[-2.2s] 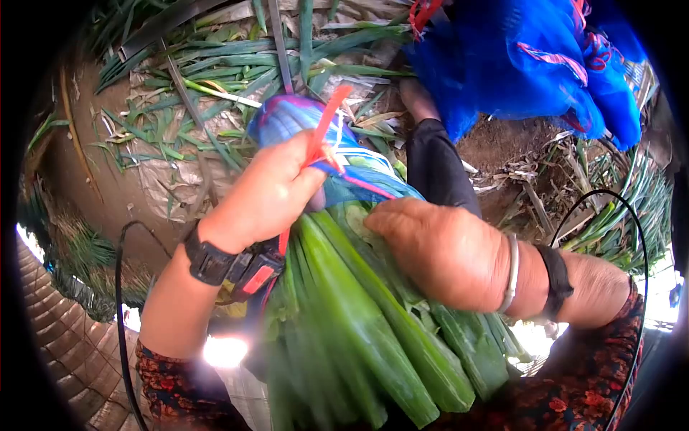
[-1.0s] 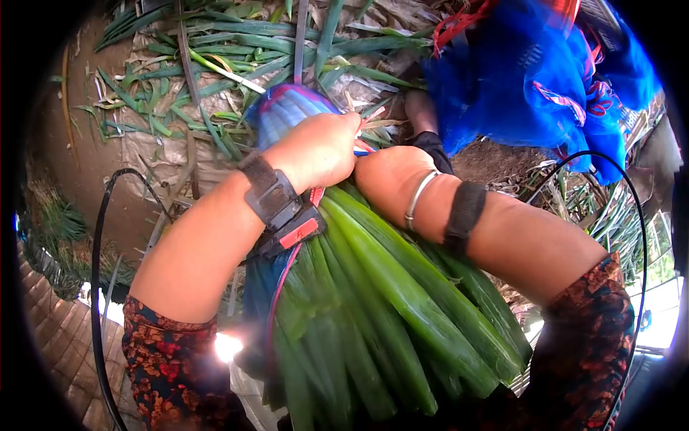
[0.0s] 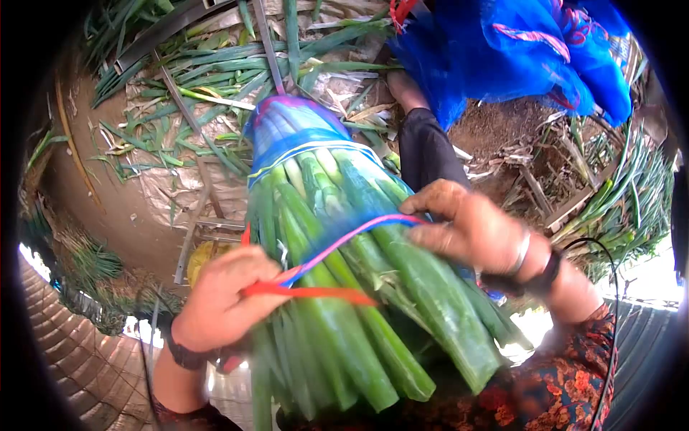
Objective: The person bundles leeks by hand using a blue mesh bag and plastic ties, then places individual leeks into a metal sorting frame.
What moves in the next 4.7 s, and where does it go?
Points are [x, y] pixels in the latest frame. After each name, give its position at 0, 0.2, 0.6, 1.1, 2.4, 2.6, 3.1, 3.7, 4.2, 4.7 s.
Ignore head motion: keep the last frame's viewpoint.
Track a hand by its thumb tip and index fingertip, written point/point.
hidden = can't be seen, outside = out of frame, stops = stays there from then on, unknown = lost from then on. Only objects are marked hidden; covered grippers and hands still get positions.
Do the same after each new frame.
leek bundle in blue mesh bag: [339, 232] [344, 250] [345, 300] [306, 418] outside outside [285, 368] [270, 426] [269, 402] [274, 410]
loose leek leaf: hidden hidden hidden hidden outside outside [276, 368] hidden hidden hidden
left hand: [283, 296]/[278, 285] [268, 356]/[250, 349] [286, 414]/[273, 412] outside outside [277, 429]/[285, 430] [264, 368]/[259, 358] [251, 403]/[249, 405] [226, 356]/[221, 344] [270, 393]/[269, 380]
right hand: [416, 239]/[412, 214] [386, 289]/[396, 280] outside/[423, 419] [439, 430]/[450, 420] outside outside outside outside outside outside

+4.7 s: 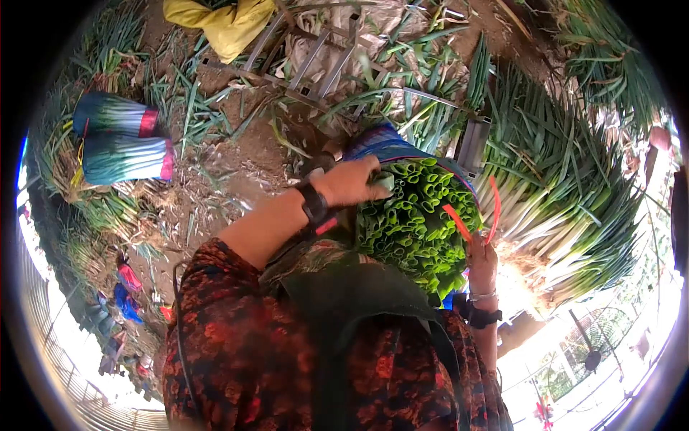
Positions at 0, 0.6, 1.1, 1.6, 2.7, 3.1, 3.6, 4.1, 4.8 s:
leek bundle in blue mesh bag: [415, 213] [395, 207] [386, 201] [388, 218] [415, 225] [403, 206] [416, 362] [427, 250] [402, 225]
left hand: [382, 184]/[374, 175] [315, 167]/[311, 153] [367, 219]/[367, 225] [376, 202]/[359, 190] [451, 265]/[443, 261] [453, 258]/[434, 255] [490, 372]/[472, 351] [456, 285]/[427, 276] [463, 272]/[444, 264]
right hand: [476, 236]/[470, 249] [473, 212]/[471, 229] [488, 222]/[488, 245] [575, 332]/[568, 339] [504, 274]/[529, 244] [481, 230]/[476, 219] outside/[492, 423] [567, 259]/[574, 238] [494, 257]/[485, 244]

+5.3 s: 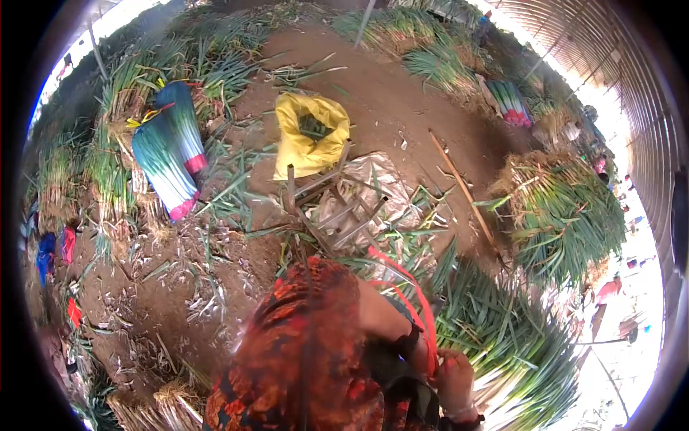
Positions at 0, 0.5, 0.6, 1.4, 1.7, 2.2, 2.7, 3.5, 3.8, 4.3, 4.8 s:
leek bundle in blue mesh bag: [396, 312] [386, 332] [385, 326] [360, 317] [353, 314] [339, 324] [342, 317] [337, 322] [343, 324] [358, 314] [381, 314]
left hand: [429, 375]/[415, 371] [404, 314]/[393, 320] [391, 298]/[375, 310] [318, 258]/[306, 259] [348, 272]/[343, 270] [356, 293]/[355, 291] [373, 296]/[371, 292] [341, 285]/[335, 283] [347, 294]/[336, 293] [341, 283]/[333, 285] [375, 295]/[367, 296]
right hand: [439, 355]/[437, 352] [447, 306]/[451, 296] [454, 316]/[456, 310] [378, 350]/[389, 352] [363, 353]/[378, 354] [376, 362]/[372, 356] [370, 323]/[369, 324] [359, 355]/[357, 360] [341, 396]/[338, 397] [374, 356]/[371, 357] [379, 348]/[377, 350]

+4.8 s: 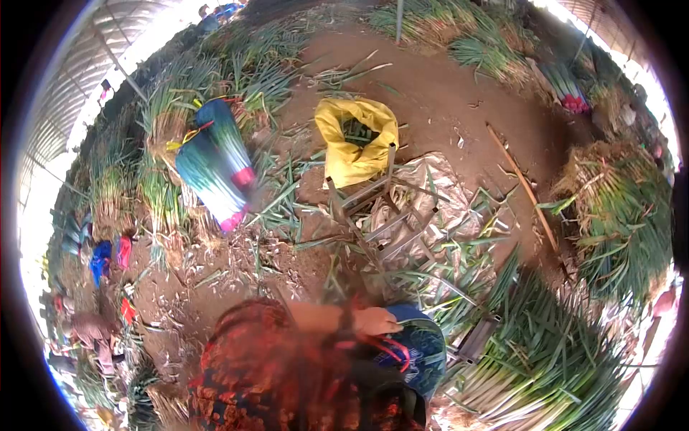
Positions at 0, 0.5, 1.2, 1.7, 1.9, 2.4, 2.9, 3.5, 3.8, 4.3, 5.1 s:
leek bundle in blue mesh bag: [411, 347] [413, 352] [409, 362] [406, 355] [408, 353] [407, 351] [408, 350] [416, 346] [417, 346] [389, 354] [384, 345]
left hand: [400, 334]/[393, 331] [405, 339]/[396, 334] [409, 323]/[403, 320] [364, 340]/[364, 338] [366, 342]/[364, 337] [374, 338]/[371, 336] [396, 328]/[393, 325] [388, 358]/[390, 340] [392, 375]/[390, 370] [383, 380]/[378, 376] [416, 372]/[411, 381]
right hand: [408, 379]/[406, 379] [415, 388]/[414, 388] [433, 395]/[428, 390] [435, 383]/[430, 380] [435, 380]/[430, 377] [441, 364]/[443, 370] [434, 336]/[438, 332] [454, 323]/[460, 323] [455, 323]/[460, 324] [426, 344]/[431, 331] [420, 366]/[418, 380]

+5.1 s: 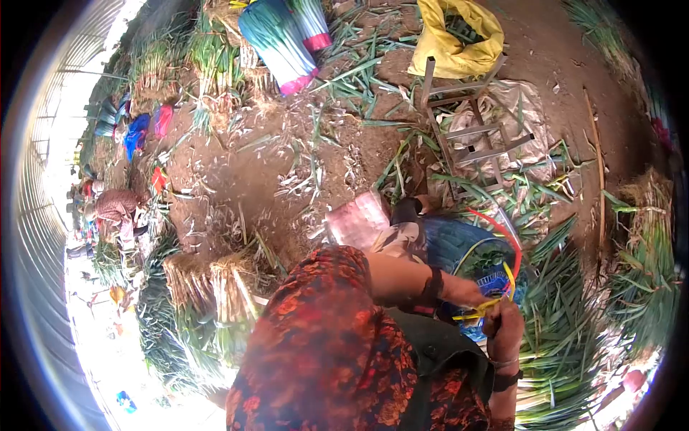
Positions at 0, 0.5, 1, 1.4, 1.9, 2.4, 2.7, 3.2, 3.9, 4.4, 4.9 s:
leek bundle in blue mesh bag: [468, 261] [497, 249] [489, 279] [514, 351] [499, 307] [489, 292] [498, 295] [498, 296] [500, 301] [496, 296] [505, 287]
left hand: [489, 305]/[475, 313] [567, 370]/[550, 373] [488, 326]/[473, 323] [559, 416]/[540, 412] [527, 270]/[505, 288] [530, 280]/[509, 295] [532, 262]/[507, 267] [494, 302]/[498, 296] [523, 280]/[511, 285] [513, 254]/[487, 263] [506, 299]/[507, 291]
right hand: [505, 302]/[496, 317] [575, 378]/[566, 391] [504, 332]/[497, 344] outside [561, 332]/[562, 328] [515, 283]/[511, 287] [511, 318]/[507, 321] [516, 292]/[521, 287] [490, 349]/[491, 346] [512, 317]/[510, 316] [537, 289]/[553, 279]

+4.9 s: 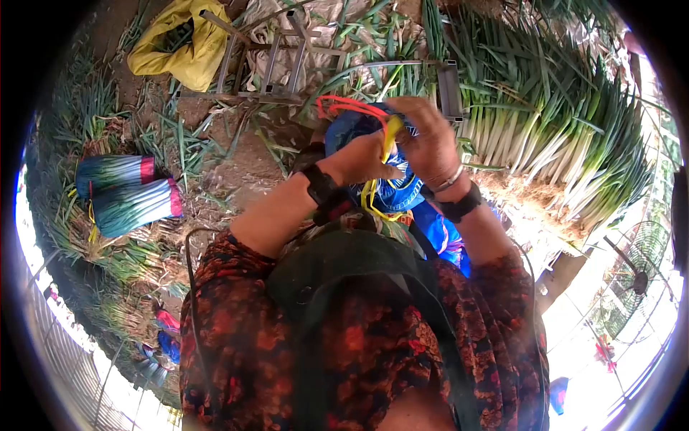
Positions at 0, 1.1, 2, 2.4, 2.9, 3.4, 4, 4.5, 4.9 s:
leek bundle in blue mesh bag: [375, 162] [377, 131] [376, 149] [348, 128] [287, 88] [327, 138] [335, 162] [231, 207] [159, 256]
left hand: [401, 157]/[397, 147] [354, 103]/[373, 126] [321, 138]/[322, 138] [290, 141]/[295, 138] [274, 127]/[270, 101] [319, 170]/[321, 152] [350, 173]/[350, 158] [246, 231]/[248, 222] [179, 273]/[174, 265]
right hand: [397, 127]/[391, 104] [373, 137]/[368, 145] [414, 203]/[416, 196] [376, 181]/[376, 173] [289, 132]/[295, 113] [372, 182]/[368, 163] [374, 194]/[381, 181] [265, 236]/[263, 229] [172, 262]/[173, 262]

